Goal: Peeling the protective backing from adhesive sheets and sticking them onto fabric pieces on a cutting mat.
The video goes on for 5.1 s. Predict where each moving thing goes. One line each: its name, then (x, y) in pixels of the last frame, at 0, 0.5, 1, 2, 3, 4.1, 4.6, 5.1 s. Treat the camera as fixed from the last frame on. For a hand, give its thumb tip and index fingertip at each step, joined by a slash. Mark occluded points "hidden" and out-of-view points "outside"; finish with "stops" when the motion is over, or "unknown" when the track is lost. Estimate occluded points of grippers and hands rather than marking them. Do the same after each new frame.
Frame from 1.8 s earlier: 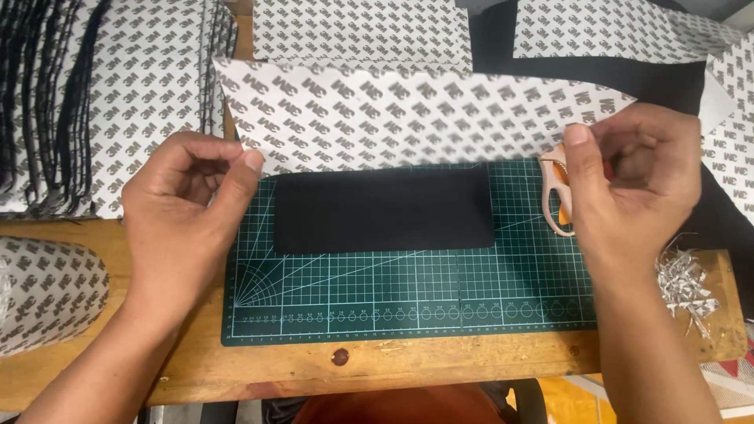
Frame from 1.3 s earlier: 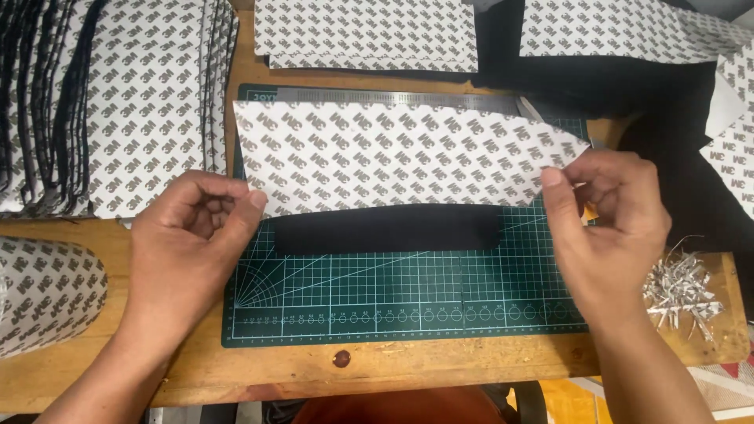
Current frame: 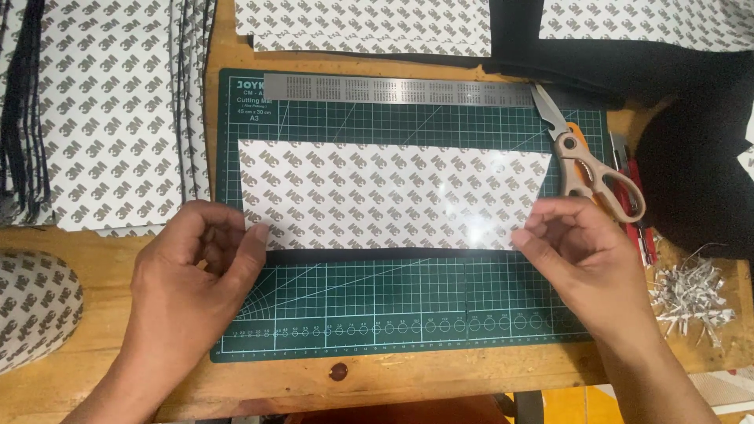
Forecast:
white 3M-printed adhesive sheet: (392, 197) (391, 198) (393, 201) (387, 205) (389, 211) stops
left hand: (262, 236)/(244, 236) (260, 237)/(245, 237) (266, 235)/(249, 235) (271, 238)/(256, 237) (271, 249)/(253, 252) (270, 250)/(255, 257) (270, 250)/(253, 256) (270, 250)/(259, 254)
right hand: (518, 239)/(530, 209) (516, 242)/(528, 212) (512, 245)/(522, 216) (505, 245)/(513, 217) stops

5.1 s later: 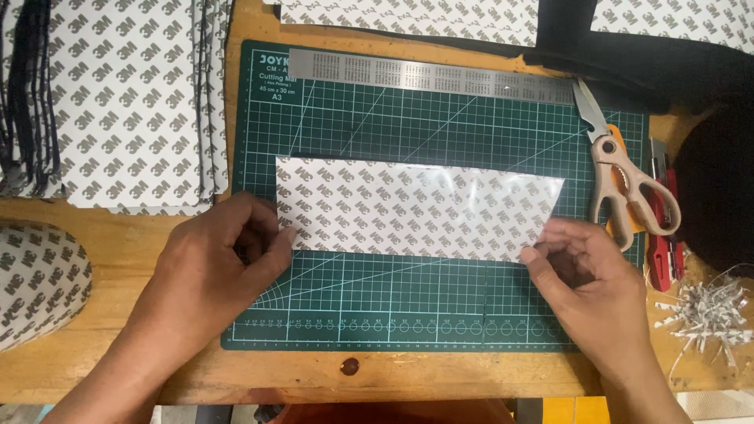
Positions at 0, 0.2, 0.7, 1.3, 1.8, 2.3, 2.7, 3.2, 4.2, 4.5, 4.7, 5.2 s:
white 3M-printed adhesive sheet: (413, 211) (413, 211) (405, 211) (405, 205) (394, 201) (396, 199) (399, 199) (397, 199) (404, 203) stops
left hand: (289, 240)/(276, 243) (289, 239)/(275, 247) (282, 242)/(261, 245) (276, 241)/(257, 239) (259, 239)/(242, 231) (264, 232)/(246, 231) (269, 230)/(251, 233) (266, 234)/(249, 232) (274, 240)/(256, 234) stops
right hand: (528, 256)/(543, 228) (529, 257)/(543, 227) (525, 259)/(536, 228) (531, 258)/(561, 208) (532, 252)/(551, 218) (535, 249)/(543, 215) (536, 249)/(538, 214) stops

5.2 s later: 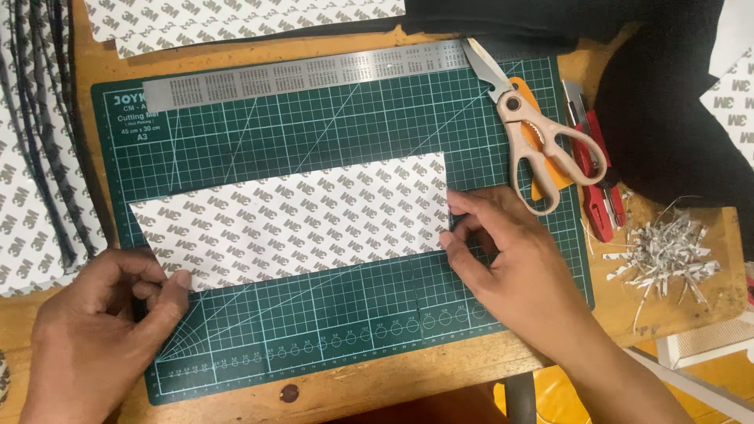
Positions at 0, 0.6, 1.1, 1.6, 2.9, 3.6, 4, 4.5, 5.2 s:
right hand: (447, 238)/(444, 199) (447, 242)/(445, 199) (447, 244)/(446, 198) (447, 241)/(444, 201) (445, 244)/(446, 198) (443, 243)/(448, 198) (442, 247)/(444, 199) (441, 250)/(419, 210) (452, 249)/(427, 205)

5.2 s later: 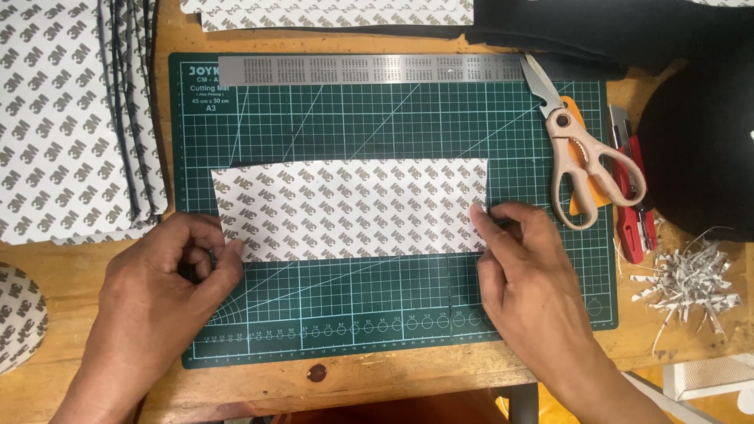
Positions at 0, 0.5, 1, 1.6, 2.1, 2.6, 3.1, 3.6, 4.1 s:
right hand: (490, 252)/(473, 208) (488, 256)/(471, 213) (489, 251)/(472, 203) (481, 230)/(461, 195) (474, 236)/(460, 190) (472, 236)/(457, 199) (476, 250)/(469, 216) (467, 249)/(456, 218) (459, 247)/(447, 219)

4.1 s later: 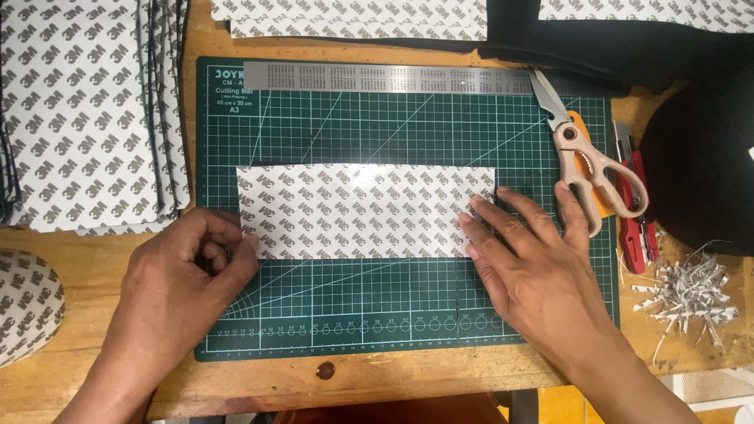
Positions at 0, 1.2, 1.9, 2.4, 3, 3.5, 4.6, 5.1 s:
right hand: (471, 250)/(460, 223) (468, 249)/(458, 223) (465, 249)/(456, 225) (464, 250)/(457, 224) (454, 242)/(440, 213) (449, 240)/(433, 202) (394, 244)/(385, 191) (420, 247)/(366, 205)

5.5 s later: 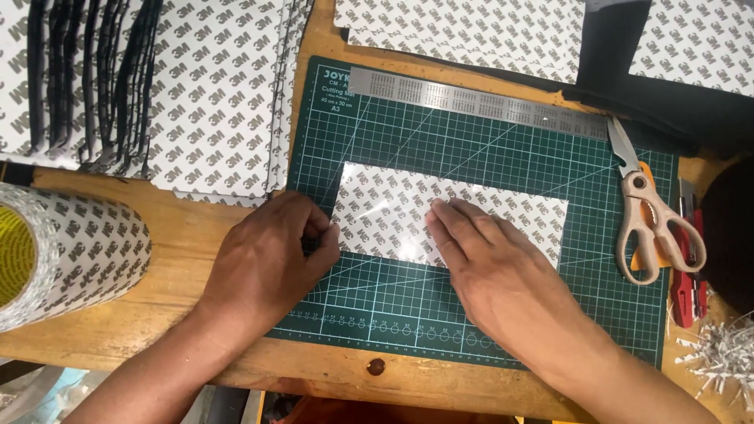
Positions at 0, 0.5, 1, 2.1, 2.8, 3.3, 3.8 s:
left hand: (333, 233)/(317, 240) (331, 234)/(317, 241) (330, 235)/(317, 238) (331, 233)/(313, 233) (361, 250)/(359, 216) (409, 278)/(411, 214) (427, 282)/(425, 217)
right hand: (465, 266)/(427, 216) (439, 269)/(410, 215) (427, 268)/(390, 215) (403, 254)/(360, 202) (391, 239)/(359, 196) (630, 204)/(644, 171) (625, 237)/(672, 200)

